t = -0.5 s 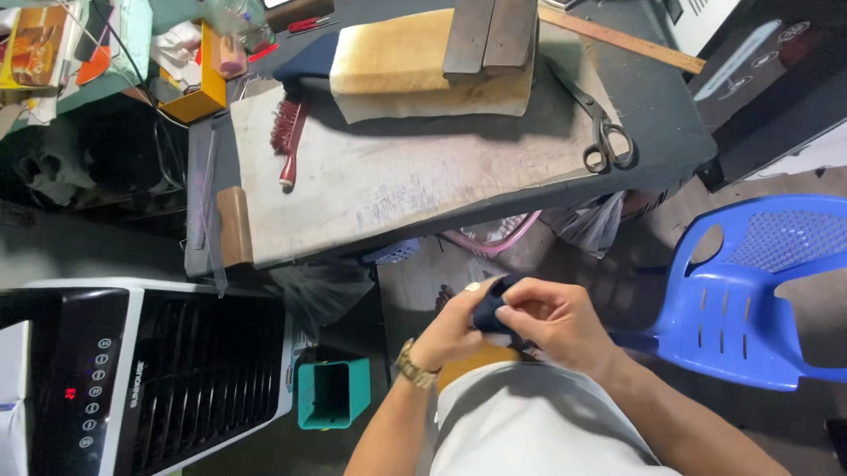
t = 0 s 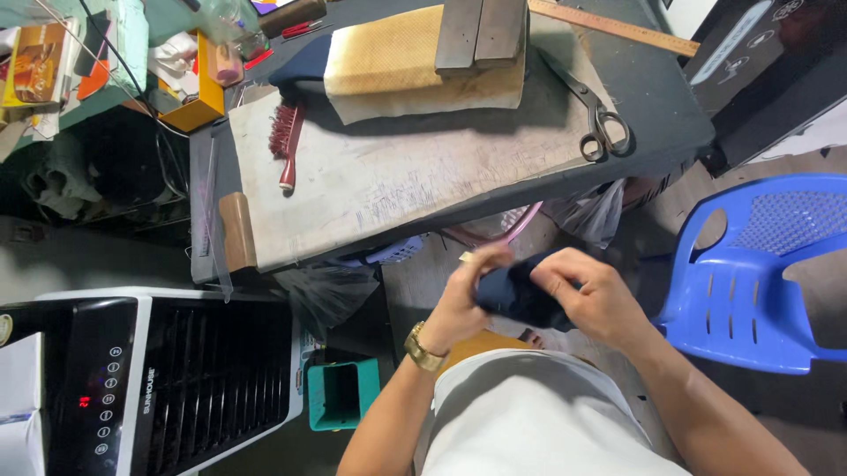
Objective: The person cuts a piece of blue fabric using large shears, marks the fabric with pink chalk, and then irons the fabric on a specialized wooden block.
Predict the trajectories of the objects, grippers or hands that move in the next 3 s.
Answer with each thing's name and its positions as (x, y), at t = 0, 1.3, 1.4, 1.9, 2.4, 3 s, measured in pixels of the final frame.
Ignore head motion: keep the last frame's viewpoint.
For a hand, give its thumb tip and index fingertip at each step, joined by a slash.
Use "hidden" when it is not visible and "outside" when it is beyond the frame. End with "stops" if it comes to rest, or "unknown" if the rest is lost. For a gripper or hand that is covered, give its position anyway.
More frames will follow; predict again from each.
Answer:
dark navy fabric piece: (520, 294) (475, 216) (478, 207) (521, 235) (564, 261) (581, 248)
left hand: (503, 308)/(514, 268) (462, 211)/(463, 207) (469, 208)/(470, 200) (509, 212)/(518, 203) (537, 243)/(568, 236) (556, 242)/(563, 242)
right hand: (536, 276)/(528, 278) (470, 227)/(498, 205) (482, 221)/(499, 206) (545, 233)/(538, 244) (603, 252)/(581, 277) (651, 232)/(608, 252)

